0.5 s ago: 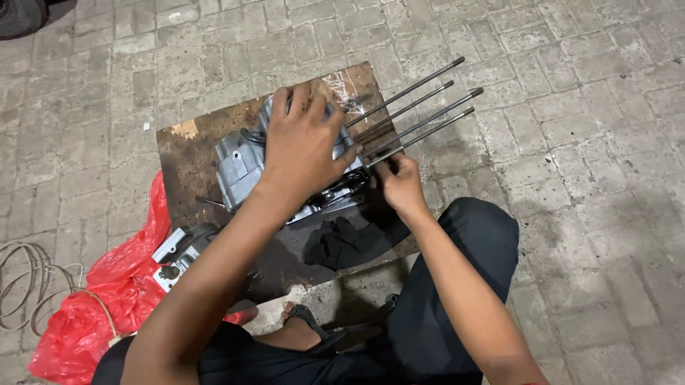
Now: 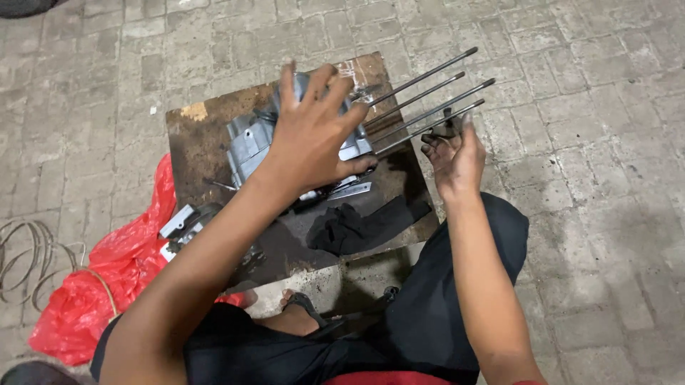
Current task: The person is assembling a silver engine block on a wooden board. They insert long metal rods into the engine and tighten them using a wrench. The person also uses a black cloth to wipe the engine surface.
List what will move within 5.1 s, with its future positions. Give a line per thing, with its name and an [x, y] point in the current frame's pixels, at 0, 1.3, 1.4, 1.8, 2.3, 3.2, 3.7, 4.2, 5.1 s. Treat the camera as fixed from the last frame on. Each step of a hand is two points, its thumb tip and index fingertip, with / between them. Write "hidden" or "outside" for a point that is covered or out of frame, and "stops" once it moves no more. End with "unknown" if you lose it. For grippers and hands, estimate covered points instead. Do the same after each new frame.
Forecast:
silver engine block with long studs: [300, 144] [283, 146] [285, 144] [293, 135] [287, 121] [303, 104] [339, 99] [340, 93] [332, 98]
left hand: [375, 164]/[359, 111] [273, 186]/[250, 109] [279, 167]/[221, 106] [302, 132]/[245, 97] [286, 114]/[263, 68] [315, 92]/[278, 53] [343, 85]/[325, 53] [352, 66]/[343, 78] [271, 214]/[267, 154]
right hand: [468, 117]/[457, 114] [439, 223]/[432, 225] [449, 186]/[467, 202] [375, 207]/[378, 212] [324, 232]/[328, 232] [308, 134]/[313, 114] [333, 121]/[342, 114] [330, 113]/[342, 98] [354, 154]/[368, 136]

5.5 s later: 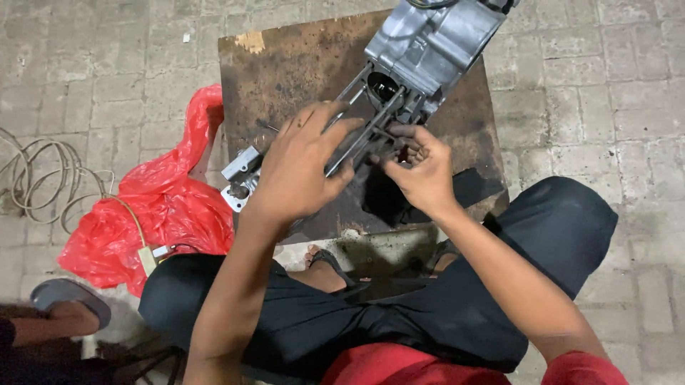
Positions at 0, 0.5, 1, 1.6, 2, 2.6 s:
black cloth: [390, 200] [376, 194] [377, 192] [378, 197] [372, 191] [381, 196]
left hand: [350, 164]/[357, 121] [347, 157]/[347, 133] [349, 175]/[352, 141] [342, 167]/[349, 148] [344, 165]/[348, 146] [339, 165]/[346, 141]
right hand: [380, 156]/[388, 132] [377, 141]/[377, 124] [386, 171]/[377, 156] [358, 209]/[345, 188] [381, 180]/[378, 171] [351, 203]/[343, 206]

